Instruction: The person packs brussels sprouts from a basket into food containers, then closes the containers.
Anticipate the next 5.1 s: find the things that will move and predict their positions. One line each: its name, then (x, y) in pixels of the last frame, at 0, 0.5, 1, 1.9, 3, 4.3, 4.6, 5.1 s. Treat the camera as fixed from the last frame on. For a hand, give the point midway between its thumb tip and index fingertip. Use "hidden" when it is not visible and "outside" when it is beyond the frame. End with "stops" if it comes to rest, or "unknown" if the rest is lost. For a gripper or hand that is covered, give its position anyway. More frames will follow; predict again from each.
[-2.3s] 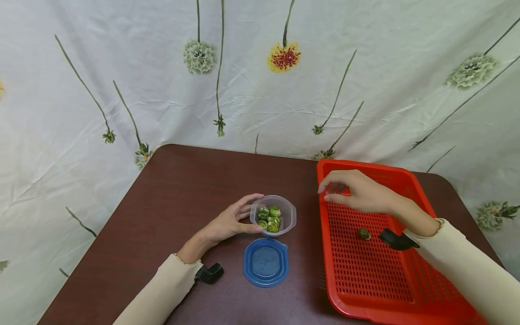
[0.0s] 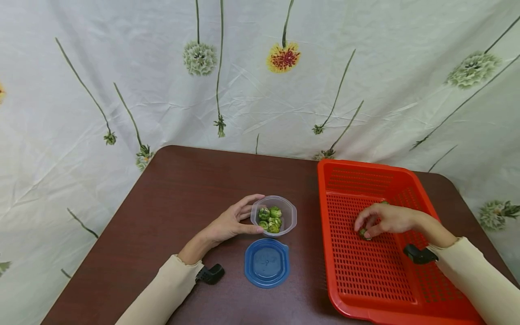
green brussels sprout: (363, 233) (364, 232) (364, 232) (362, 231) (361, 223) (352, 208) (350, 206) (344, 200)
right hand: (349, 234) (349, 235) (350, 235) (349, 235) (347, 226) (339, 213) (336, 211) (330, 206)

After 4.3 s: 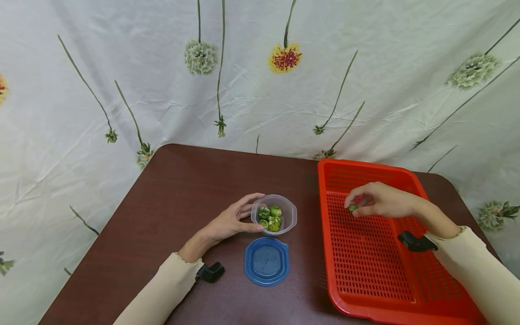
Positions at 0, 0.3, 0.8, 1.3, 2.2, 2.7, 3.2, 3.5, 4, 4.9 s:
green brussels sprout: (353, 209) (350, 206) (345, 201) (341, 200) (313, 205) (299, 211) (294, 210) (295, 211) (293, 213) (286, 228)
right hand: (339, 214) (337, 211) (331, 206) (327, 205) (300, 211) (286, 216) (282, 215) (282, 215) (281, 216) (291, 210)

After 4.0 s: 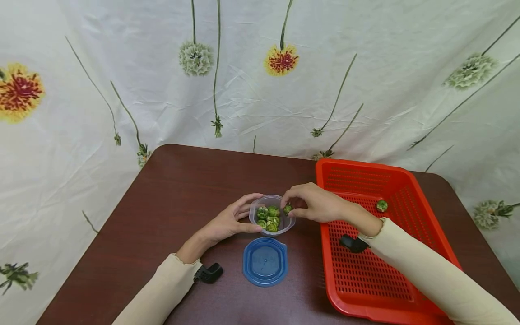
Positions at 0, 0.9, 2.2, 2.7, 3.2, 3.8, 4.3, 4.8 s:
green brussels sprout: (288, 209) (280, 225) stops
right hand: (275, 212) (285, 205) (336, 192) (345, 195) (356, 202) (362, 207) stops

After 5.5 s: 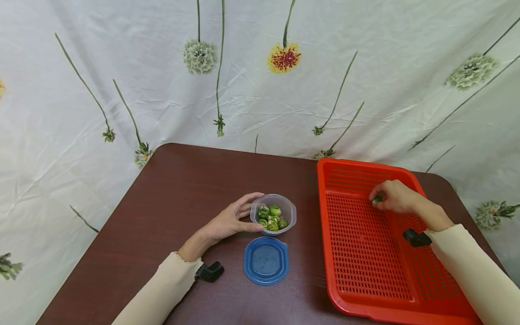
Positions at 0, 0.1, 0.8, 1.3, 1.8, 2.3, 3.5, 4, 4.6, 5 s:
green brussels sprout: (377, 200) (376, 199) (367, 195) (357, 191) (348, 190) (336, 188) (291, 206) (289, 207) (287, 205) (284, 211)
right hand: (361, 203) (359, 203) (351, 199) (341, 196) (333, 195) (323, 193) (277, 211) stops

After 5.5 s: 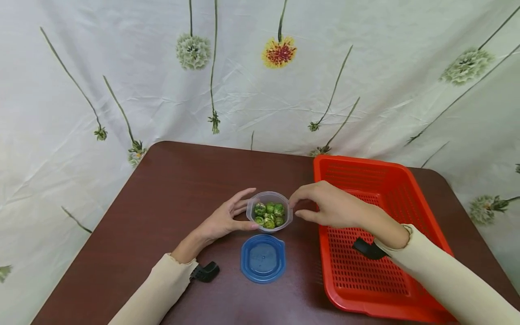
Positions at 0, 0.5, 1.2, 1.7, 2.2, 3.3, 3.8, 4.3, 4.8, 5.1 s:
blue plastic container lid: (263, 258) (263, 258) (263, 258) (263, 258) (265, 257) (258, 257) (259, 240) (268, 217) (270, 209) (270, 208)
left hand: (246, 206) (233, 235) (241, 251) (243, 253) (244, 257) (239, 258) (237, 241) (243, 215) (247, 203) (248, 203)
right hand: (282, 212) (292, 237) (254, 291) (258, 255) (263, 255) (263, 254) (267, 234) (275, 218) (277, 210) (278, 210)

